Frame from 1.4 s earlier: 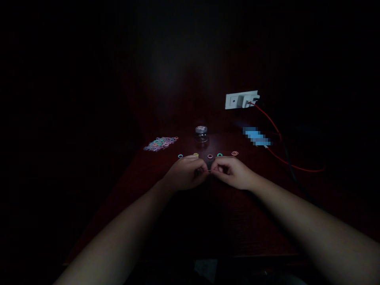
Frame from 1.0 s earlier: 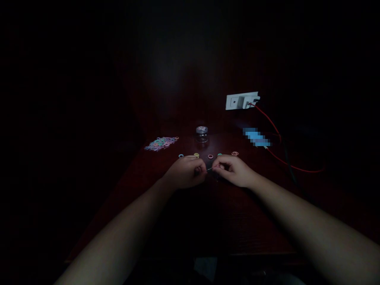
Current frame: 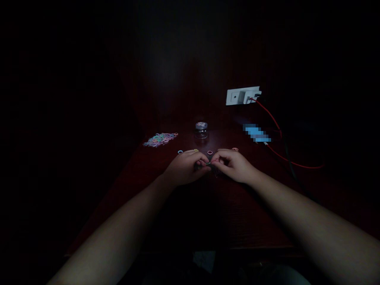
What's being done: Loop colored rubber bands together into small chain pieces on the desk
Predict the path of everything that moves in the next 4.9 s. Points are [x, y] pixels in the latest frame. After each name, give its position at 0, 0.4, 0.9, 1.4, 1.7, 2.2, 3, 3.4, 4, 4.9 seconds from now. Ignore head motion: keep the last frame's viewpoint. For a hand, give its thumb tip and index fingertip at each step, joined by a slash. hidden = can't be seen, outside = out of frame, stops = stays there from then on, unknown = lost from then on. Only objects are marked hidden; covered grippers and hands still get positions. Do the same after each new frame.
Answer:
yellow-green rubber band piece: [210, 165] [210, 165] [209, 165] [209, 165] [208, 164] [208, 164] [193, 166] [196, 171] [198, 170] [197, 167]
left hand: [209, 168]/[208, 164] [207, 166]/[207, 166] [206, 165]/[206, 167] [207, 165]/[207, 167] [205, 165]/[204, 167] [205, 165]/[205, 167] [190, 165]/[187, 167] [192, 175]/[194, 174] [191, 174]/[196, 171] [195, 165]/[193, 167]

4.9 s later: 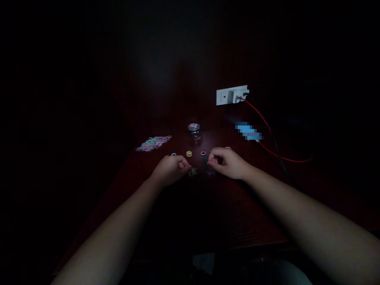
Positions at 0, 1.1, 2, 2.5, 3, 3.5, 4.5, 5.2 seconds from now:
purple rubber band piece: hidden hidden hidden [159, 151] [187, 145] [205, 155] [207, 156] [209, 162]
left hand: [189, 168]/[187, 170] [188, 175]/[191, 175] [161, 153]/[159, 149] [157, 153]/[158, 152] [182, 148]/[180, 144] [200, 157]/[200, 151] [202, 158]/[203, 147] [203, 162]/[203, 153]
right hand: [209, 164]/[212, 166] [206, 176]/[201, 176] [214, 159]/[212, 162] [217, 152]/[215, 155] [216, 153]/[213, 155] [209, 159]/[205, 152] [211, 158]/[209, 159] [216, 157]/[211, 157]

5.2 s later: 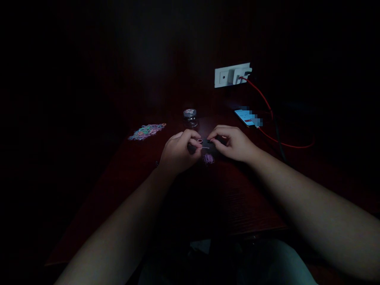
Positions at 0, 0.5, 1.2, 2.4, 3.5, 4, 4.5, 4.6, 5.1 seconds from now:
left hand: [199, 148]/[199, 138] [199, 148]/[199, 142] [201, 150]/[203, 142] [198, 147]/[198, 150] stops
right hand: [213, 142]/[207, 143] [206, 147]/[205, 152] [207, 147]/[207, 151] [207, 147]/[206, 147] [211, 142]/[206, 144] [207, 147]/[205, 148] stops

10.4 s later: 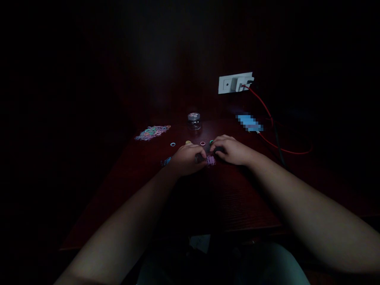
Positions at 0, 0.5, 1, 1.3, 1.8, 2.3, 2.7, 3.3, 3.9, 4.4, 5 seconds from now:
left hand: [205, 163]/[205, 158] [207, 166]/[205, 159] [207, 164]/[204, 159] [206, 163]/[206, 162] [204, 159]/[205, 161] [148, 145]/[149, 145] [148, 144]/[149, 142] [144, 144]/[148, 141] [143, 145]/[145, 142] [143, 138]/[145, 137] [138, 139]/[139, 137]

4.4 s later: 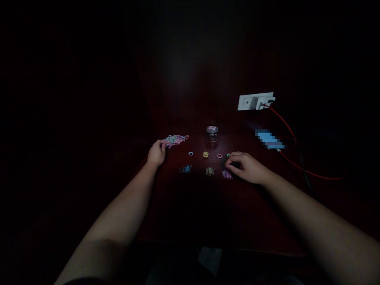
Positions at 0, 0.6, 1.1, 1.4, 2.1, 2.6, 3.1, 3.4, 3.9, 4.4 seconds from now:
pinkish-purple rubber band: hidden [161, 145] [160, 146] [165, 146] [225, 163] stops
left hand: [165, 145]/[166, 144] [160, 145]/[161, 144] [160, 146]/[157, 144] [168, 145]/[163, 144] [226, 163]/[222, 160] [222, 162]/[218, 159] [222, 167]/[223, 159] [221, 164]/[220, 164] stops

